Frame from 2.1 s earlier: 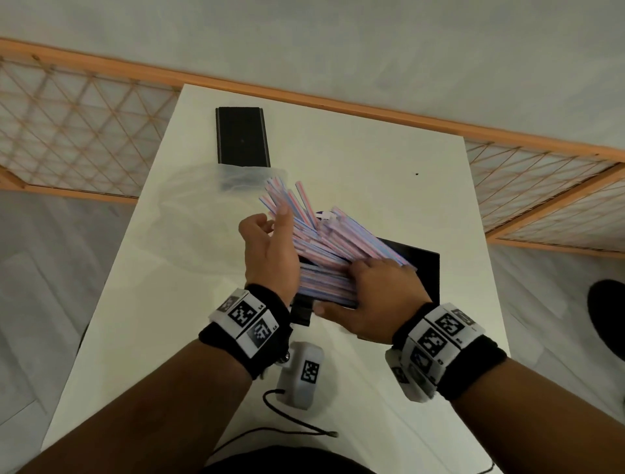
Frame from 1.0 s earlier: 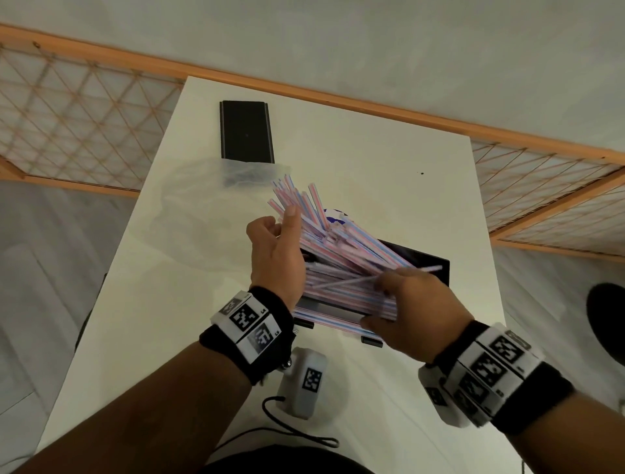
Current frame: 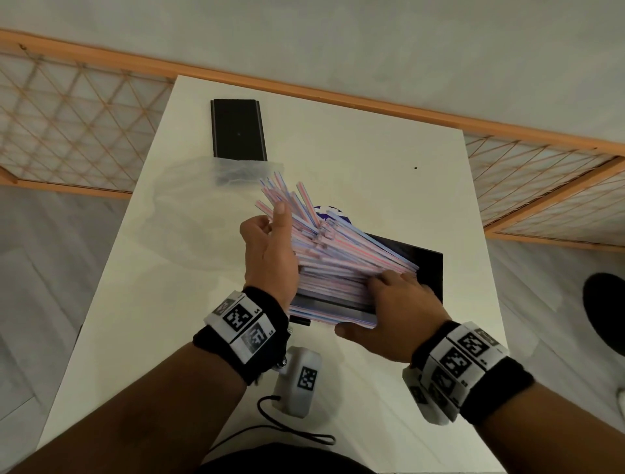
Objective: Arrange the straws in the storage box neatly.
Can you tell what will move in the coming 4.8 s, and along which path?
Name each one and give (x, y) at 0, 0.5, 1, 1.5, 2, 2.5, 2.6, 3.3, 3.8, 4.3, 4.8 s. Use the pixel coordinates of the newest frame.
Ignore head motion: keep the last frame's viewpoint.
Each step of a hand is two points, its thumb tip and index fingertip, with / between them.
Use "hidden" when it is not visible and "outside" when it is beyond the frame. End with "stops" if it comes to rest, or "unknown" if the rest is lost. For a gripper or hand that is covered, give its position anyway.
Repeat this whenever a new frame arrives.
large bundle of striped straws: (334, 259) (334, 255) (328, 245) (324, 234) (327, 239) (333, 242) (330, 246) (331, 252) (328, 245) (329, 243) (323, 240)
left hand: (278, 200)/(275, 223) (284, 202)/(280, 228) (307, 180)/(293, 195) (291, 172)/(272, 179) (245, 187)/(271, 187) (263, 167)/(267, 180) (274, 167)/(264, 180) (283, 185)/(277, 196) (277, 187)/(265, 196) (273, 188)/(268, 197) (268, 184)/(282, 191)
right hand: (337, 329)/(361, 292) (333, 320)/(352, 284) (310, 314)/(322, 281) (289, 308)/(299, 259) (290, 299)/(317, 265) (306, 301)/(323, 255) (334, 293)/(329, 261) (352, 278)/(347, 271) (322, 283)/(332, 270) (312, 310)/(323, 265) (294, 297)/(334, 285)

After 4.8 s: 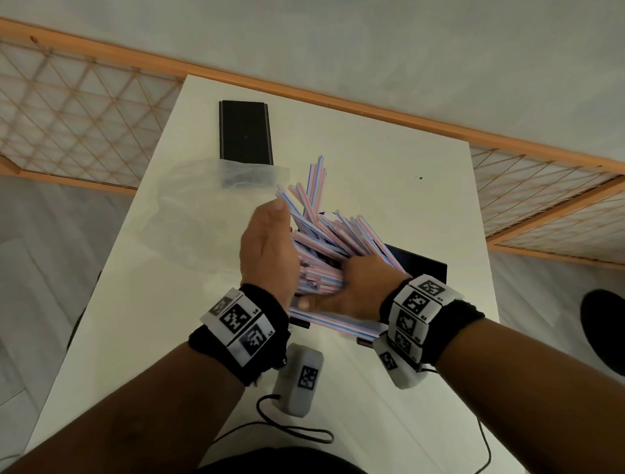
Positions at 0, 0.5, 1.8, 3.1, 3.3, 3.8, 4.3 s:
left hand: (277, 193)/(289, 198) (281, 189)/(270, 195) (282, 197)/(267, 201) (283, 188)/(271, 195) (299, 200)/(281, 205) (265, 187)/(277, 203) (272, 180)/(270, 194)
right hand: (297, 306)/(336, 295) (304, 304)/(340, 280) (296, 303)/(334, 268) (307, 300)/(333, 283) (321, 297)/(351, 277) (313, 307)/(323, 269) (294, 306)/(310, 279)

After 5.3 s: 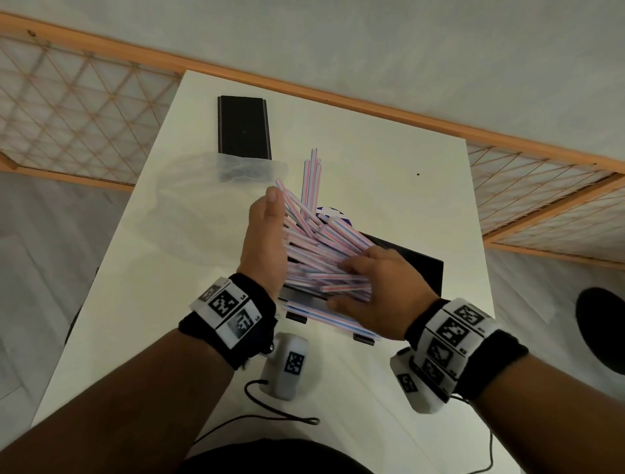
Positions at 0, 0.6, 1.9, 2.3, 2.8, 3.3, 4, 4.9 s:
large bundle of striped straws: (324, 254) (329, 254) (334, 259) (333, 261) (325, 257) (324, 258) (317, 261) (331, 267)
left hand: (275, 183)/(287, 196) (281, 177)/(279, 199) (288, 202)/(278, 228) (302, 182)/(283, 210) (252, 157)/(270, 173) (260, 172)/(274, 192) (264, 179)/(271, 189) (289, 197)/(283, 222)
right hand: (328, 304)/(340, 276) (289, 303)/(321, 262) (308, 305)/(342, 276) (331, 303)/(356, 267) (316, 318)/(326, 262) (313, 316)/(338, 264) (286, 306)/(307, 252) (327, 306)/(347, 261)

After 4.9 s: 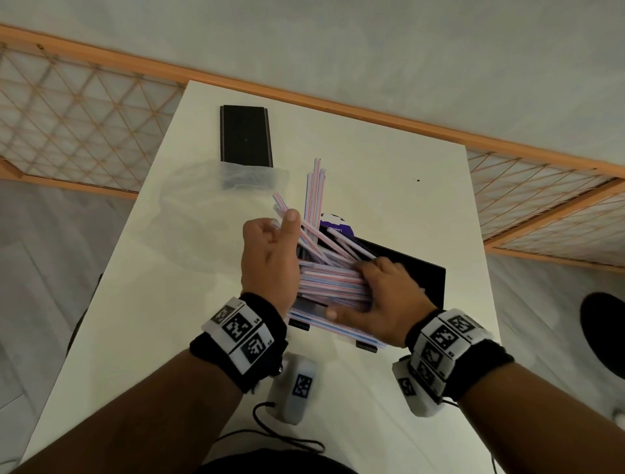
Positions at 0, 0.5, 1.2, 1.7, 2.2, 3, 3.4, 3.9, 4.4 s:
large bundle of striped straws: (332, 274) (330, 268) (338, 271) (349, 274) (341, 291) (337, 290) (338, 287) (334, 291) (344, 293)
left hand: (290, 205)/(284, 229) (304, 191)/(288, 209) (324, 206)/(302, 225) (343, 244)/(297, 259) (321, 223)/(304, 241) (330, 229)/(286, 242) (327, 217)/(302, 221) (315, 222)/(298, 241) (337, 221)/(329, 230)
right hand: (329, 313)/(348, 267) (297, 290)/(340, 264) (312, 318)/(336, 283) (312, 332)/(320, 293) (335, 344)/(352, 285) (330, 336)/(353, 285) (322, 336)/(353, 289) (320, 335)/(345, 278) (340, 295)/(371, 239)

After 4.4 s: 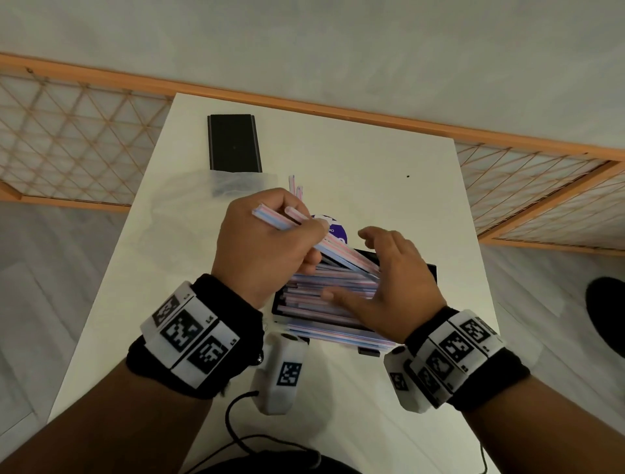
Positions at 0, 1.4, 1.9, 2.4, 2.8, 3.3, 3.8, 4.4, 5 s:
large bundle of striped straws: (332, 291) (335, 287) (346, 297) (338, 294) (356, 294) (354, 298) (360, 294) (364, 293) (355, 296)
small bunch of striped straws: (295, 191) (303, 181) (359, 205) hidden hidden hidden hidden hidden hidden
left hand: (317, 220)/(310, 230) (308, 186)/(319, 183) (371, 135)/(350, 128) (314, 203)/(308, 219) (345, 299)/(353, 269) (310, 286)/(340, 277) (357, 308)/(356, 286) (347, 294)/(341, 292) (325, 290)/(335, 290)
right hand: (325, 293)/(356, 236) (314, 286)/(333, 259) (340, 225)/(375, 261) (331, 306)/(354, 291) (346, 316)/(357, 278) (387, 292)/(361, 274) (376, 297)/(366, 286) (380, 286)/(372, 283) (372, 288)/(369, 279)

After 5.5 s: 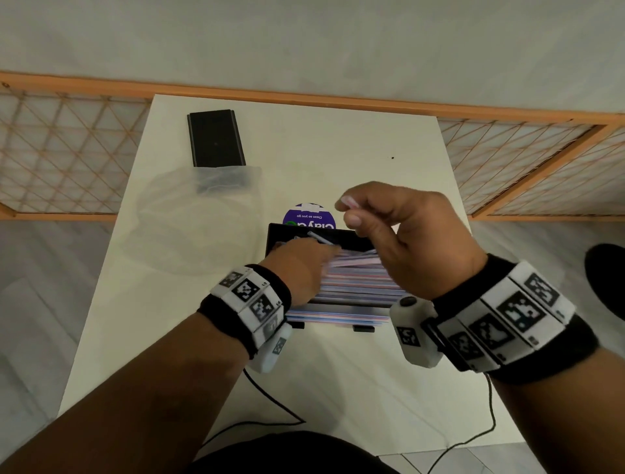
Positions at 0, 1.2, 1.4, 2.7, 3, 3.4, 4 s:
few striped straws: (338, 318) (338, 318) (338, 318) (329, 335) (302, 350) (280, 344) hidden
left hand: (318, 266)/(339, 248) (238, 225)/(237, 228) (250, 300)/(256, 307) (275, 309)/(274, 308) (262, 315)/(264, 315) (271, 295)/(282, 306) (290, 321)/(279, 317)
right hand: (352, 207)/(340, 209) (355, 353)/(367, 348) (378, 341)/(385, 338) (355, 334)/(372, 322) (330, 332)/(347, 324) (302, 312)/(313, 307) (337, 294)/(343, 294)

